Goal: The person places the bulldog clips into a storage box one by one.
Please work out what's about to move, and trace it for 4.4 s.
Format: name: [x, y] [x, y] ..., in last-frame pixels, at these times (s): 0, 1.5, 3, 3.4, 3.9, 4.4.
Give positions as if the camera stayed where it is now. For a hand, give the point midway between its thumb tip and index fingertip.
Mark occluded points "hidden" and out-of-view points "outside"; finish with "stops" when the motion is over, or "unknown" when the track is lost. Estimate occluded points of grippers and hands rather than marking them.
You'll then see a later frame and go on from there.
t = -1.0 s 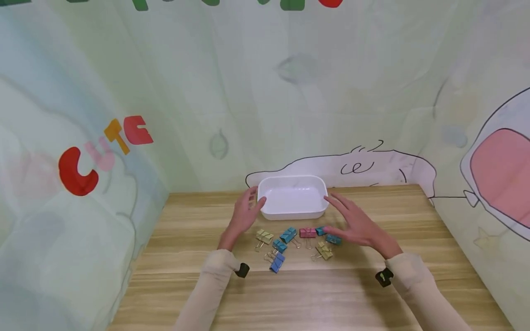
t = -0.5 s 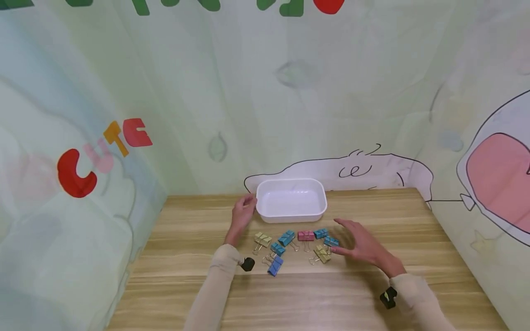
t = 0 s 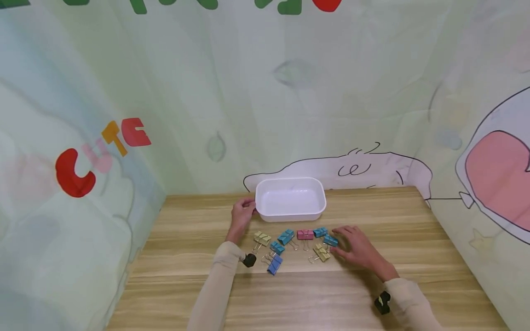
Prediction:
small teal bulldog clip: [331, 241] [336, 222] [291, 210] stops
right hand: [321, 239] [326, 222] [298, 200] [304, 212] [306, 230] [309, 232]

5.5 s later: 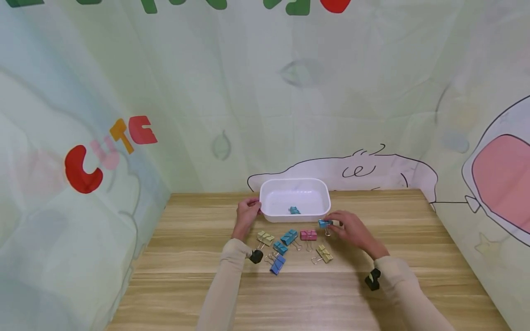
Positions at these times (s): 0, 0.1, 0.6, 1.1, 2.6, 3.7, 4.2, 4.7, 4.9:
small teal bulldog clip: [325, 223] [324, 221] [319, 204] [314, 191] [311, 209] stops
yellow bulldog clip: [324, 254] [324, 254] [324, 254] [324, 254] [324, 254] [322, 258] [323, 257] [322, 242] [322, 233]
right hand: [314, 223] [313, 220] [309, 206] [303, 193] [307, 221] [312, 258] [314, 256] [316, 243] [315, 235]

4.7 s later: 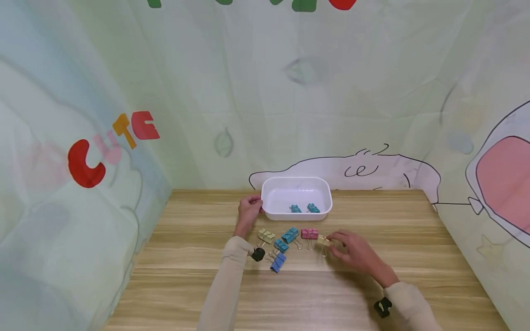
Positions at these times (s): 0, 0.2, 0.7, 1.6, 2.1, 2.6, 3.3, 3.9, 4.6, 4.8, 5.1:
yellow bulldog clip: [324, 241] [324, 233] [317, 208] [291, 190] [277, 204] stops
right hand: [317, 242] [317, 233] [309, 210] [283, 192] [279, 188] [287, 193] [291, 215] [300, 232] stops

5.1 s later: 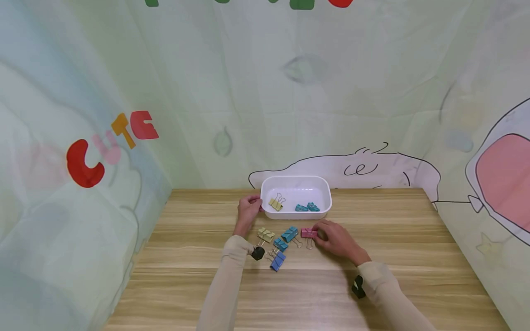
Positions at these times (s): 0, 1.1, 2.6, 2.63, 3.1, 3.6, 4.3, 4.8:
pink bulldog clip: [309, 233] [301, 208] [281, 206] stops
right hand: [302, 234] [295, 209] [287, 190] [287, 191] [285, 202] [279, 223] [280, 232] [280, 235]

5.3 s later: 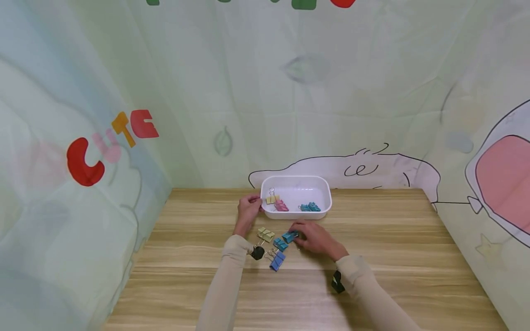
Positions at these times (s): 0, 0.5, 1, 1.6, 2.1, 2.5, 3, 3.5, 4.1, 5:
large teal bulldog clip: [290, 236] [292, 236] [291, 229] [293, 206] [294, 189] [295, 183] [302, 195] stops
right hand: [281, 235] [282, 236] [282, 230] [283, 207] [284, 191] [285, 184] [281, 187] [278, 196] [274, 226] [271, 244]

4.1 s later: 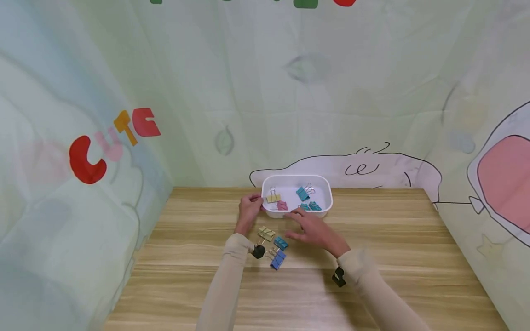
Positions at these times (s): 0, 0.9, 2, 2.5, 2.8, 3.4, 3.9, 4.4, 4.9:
small teal bulldog clip: [281, 243] [281, 243] [282, 242] [284, 238] [285, 234] [288, 224] [291, 207] [290, 194] [291, 184]
right hand: [275, 224] [271, 243] [273, 241] [276, 238] [277, 235] [280, 223] [283, 208] [281, 196] [282, 185]

